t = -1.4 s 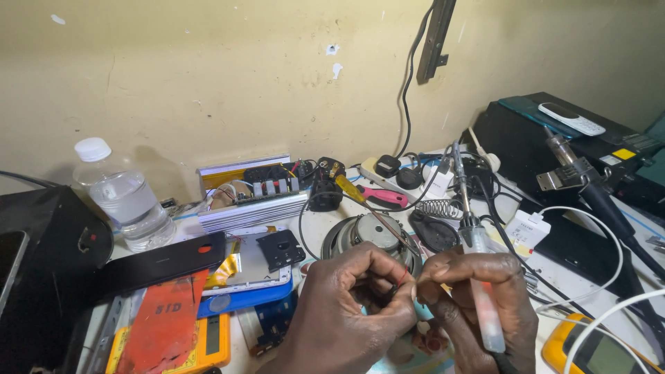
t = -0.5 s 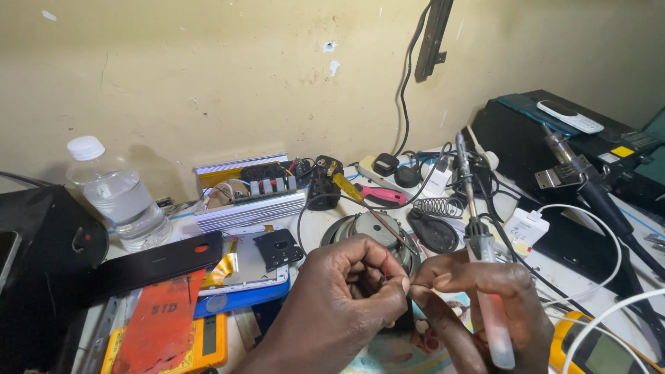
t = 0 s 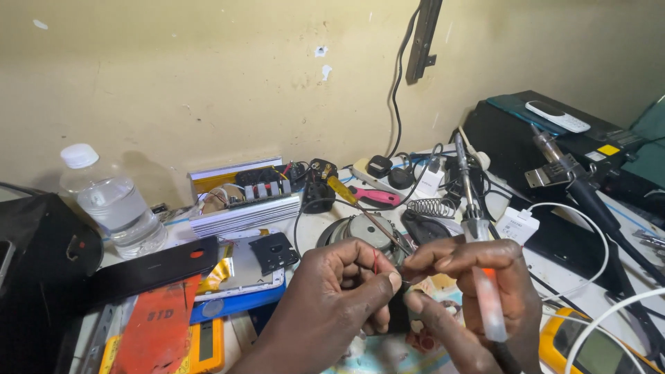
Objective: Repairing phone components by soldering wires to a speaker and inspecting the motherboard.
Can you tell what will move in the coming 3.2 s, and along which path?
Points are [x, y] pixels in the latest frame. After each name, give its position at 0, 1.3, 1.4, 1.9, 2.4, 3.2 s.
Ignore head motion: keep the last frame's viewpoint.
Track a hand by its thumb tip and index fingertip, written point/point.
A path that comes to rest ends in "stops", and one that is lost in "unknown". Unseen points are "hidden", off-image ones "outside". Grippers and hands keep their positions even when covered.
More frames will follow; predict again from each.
soldering iron with translucent handle: [477, 234] [445, 246] [442, 250] [460, 252] [451, 251] [455, 250]
thin black cable with red and black wire ends: [382, 264] [395, 287] [397, 290] [390, 287] stops
left hand: [398, 276]/[393, 284] [391, 290]/[399, 298] [392, 296]/[399, 299] [390, 295]/[394, 305] [391, 294]/[394, 300] [383, 285]/[385, 292]
right hand: [415, 291]/[447, 267] [418, 294]/[418, 280] [417, 294]/[418, 286] [402, 298]/[438, 274] [403, 288]/[423, 266] [401, 295]/[427, 273]

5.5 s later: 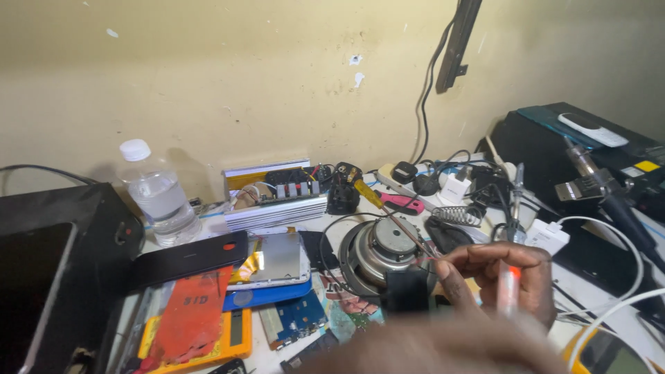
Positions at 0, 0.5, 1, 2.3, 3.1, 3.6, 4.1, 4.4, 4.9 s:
soldering iron with translucent handle: [511, 249] [498, 244] [515, 245] [527, 280] [526, 280] [529, 280] [506, 258] [485, 279] [494, 271]
thin black cable with red and black wire ends: [434, 260] [417, 253] [401, 254] [407, 255] [407, 255] [411, 255] [425, 260] [443, 280] [448, 274]
white solder spool: hidden [375, 281] [348, 266] [348, 266] [348, 266] [350, 267] [361, 278] [378, 293] [401, 322]
right hand: [456, 265]/[481, 257] [420, 265]/[459, 268] [561, 248]/[515, 209] [549, 285]/[527, 269] [545, 285]/[528, 269] [549, 288]/[537, 275] [493, 278]/[493, 231] [447, 292]/[467, 250] [458, 271]/[479, 249]

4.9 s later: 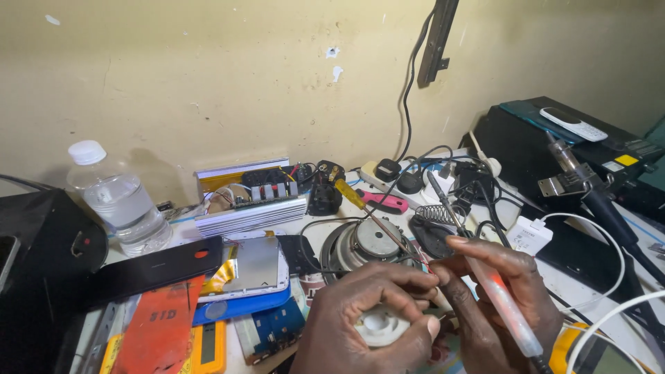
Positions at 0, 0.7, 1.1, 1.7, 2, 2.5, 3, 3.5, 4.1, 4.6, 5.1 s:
soldering iron with translucent handle: [478, 266] [486, 268] [524, 262] [522, 272] [519, 273] [522, 274] [521, 274] [522, 275] [568, 248] [545, 245] [496, 240]
thin black cable with red and black wire ends: [429, 270] [390, 249] [390, 255] [399, 267] [399, 269] [400, 270] [400, 269] [401, 270] [402, 267] [305, 253] [301, 253]
white solder spool: [379, 324] [330, 275] [330, 277] [340, 290] [340, 293] [341, 292] [340, 292] [341, 293] [338, 286] hidden hidden
left hand: [431, 317]/[422, 322] [379, 262]/[370, 270] [378, 263]/[368, 272] [393, 280]/[384, 288] [395, 285]/[385, 291] [397, 285]/[386, 291] [395, 283]/[386, 289] [396, 282]/[387, 291] [391, 274]/[385, 283] [403, 329]/[395, 339] outside
right hand: [441, 266]/[462, 243] [491, 256]/[478, 225] [533, 279]/[519, 248] [542, 266]/[518, 259] [539, 265]/[516, 260] [543, 266]/[517, 262] [541, 264]/[514, 261] [543, 264]/[516, 261] [583, 241]/[579, 244] [554, 220]/[557, 243] [507, 246]/[499, 231]

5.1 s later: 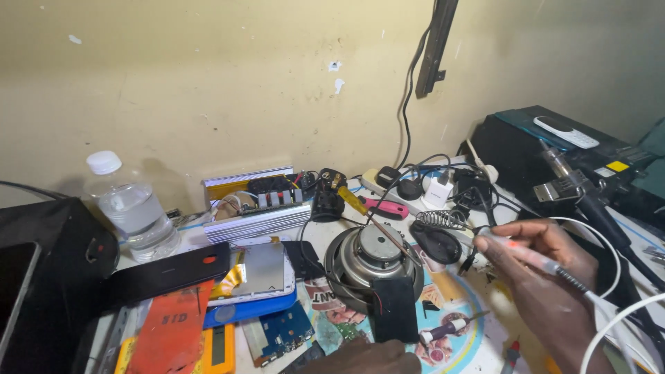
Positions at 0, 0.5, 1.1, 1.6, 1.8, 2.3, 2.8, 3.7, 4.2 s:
soldering iron with translucent handle: [494, 241] [542, 233] [533, 238] [528, 239] [491, 219] [478, 224] stops
thin black cable with red and black wire ends: [306, 255] [304, 226] [377, 265] [367, 233] [363, 218] [358, 222] [314, 168] [310, 184] [308, 191]
left hand: outside [355, 306]/[384, 287] [371, 267]/[381, 260] [369, 240]/[378, 233] [365, 231]/[366, 232] [359, 230]/[360, 240] [317, 179]/[318, 184] [443, 317]/[460, 301] [296, 195]/[303, 198]
right hand: [504, 246]/[496, 232] [551, 221]/[546, 230] [536, 219]/[540, 238] [523, 219]/[525, 241] [475, 221]/[485, 220] [440, 278]/[446, 272] [405, 303]/[402, 298] [275, 296]/[256, 289] outside

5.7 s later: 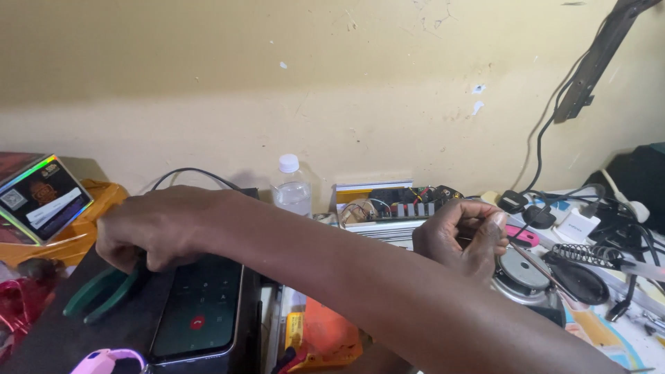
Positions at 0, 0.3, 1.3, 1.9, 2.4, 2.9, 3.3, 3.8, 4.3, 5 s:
thin black cable with red and black wire ends: [499, 213] [489, 213] [484, 227] [515, 231] [549, 258] [545, 271] [555, 274] [543, 275] [554, 278] [572, 291]
green-handled pliers: [116, 283] [141, 96] [609, 298] [580, 259] [607, 285] [586, 284] [589, 288] [589, 292] [595, 299] [631, 283]
left hand: [496, 216]/[500, 217] [488, 215]/[486, 217] [485, 228]/[485, 230] [518, 232]/[512, 237] [548, 257]/[551, 263] [548, 270]/[542, 272] [558, 277]/[550, 281] [556, 281]/[554, 280] [567, 285]/[565, 289] [577, 297]/[575, 304]
right hand: [167, 249]/[137, 271] [172, 142]/[157, 125] [622, 266]/[614, 270] [586, 275]/[580, 264] [598, 291]/[574, 256] [592, 294]/[597, 274] [598, 300]/[607, 287] [598, 304]/[604, 287] [597, 301]/[611, 310] [584, 299]/[575, 273]

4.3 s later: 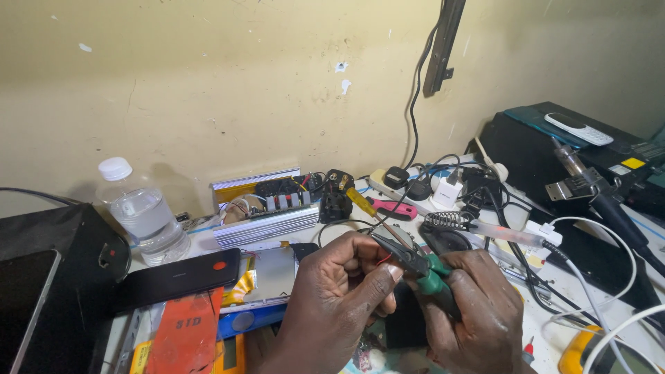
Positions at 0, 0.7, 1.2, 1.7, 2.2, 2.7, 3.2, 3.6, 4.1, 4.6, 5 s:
soldering iron with translucent handle: [486, 228] [486, 228] [486, 228] [486, 228] [486, 228] [486, 228] [486, 228] [486, 228] [486, 228] [560, 223] [449, 246]
thin black cable with red and black wire ends: [386, 261] [402, 271] [410, 267] [382, 249] [386, 259] [384, 267] [281, 182] [319, 184] [356, 210] [377, 286] [379, 285]
green-handled pliers: [428, 272] [462, 250] [460, 240] [418, 265] [422, 267] [422, 276] [421, 280] [393, 272] [362, 263] [334, 255] [334, 255]
left hand: [396, 266]/[395, 270] [404, 276]/[405, 283] [403, 269]/[402, 275] [383, 253]/[384, 253] [393, 261]/[390, 265] [392, 267]/[392, 267] [288, 193]/[291, 193] [321, 198]/[327, 195] [354, 219]/[355, 217] [380, 283]/[377, 278] [378, 280]/[374, 287]
right hand: [423, 276]/[435, 283] [418, 275]/[418, 249] [433, 257]/[428, 256] [407, 278]/[406, 235] [417, 278]/[429, 262] [419, 286]/[433, 289] [418, 300]/[422, 297] [333, 291]/[336, 278] [443, 284]/[442, 313] [606, 218]/[582, 216] [423, 308]/[429, 265]

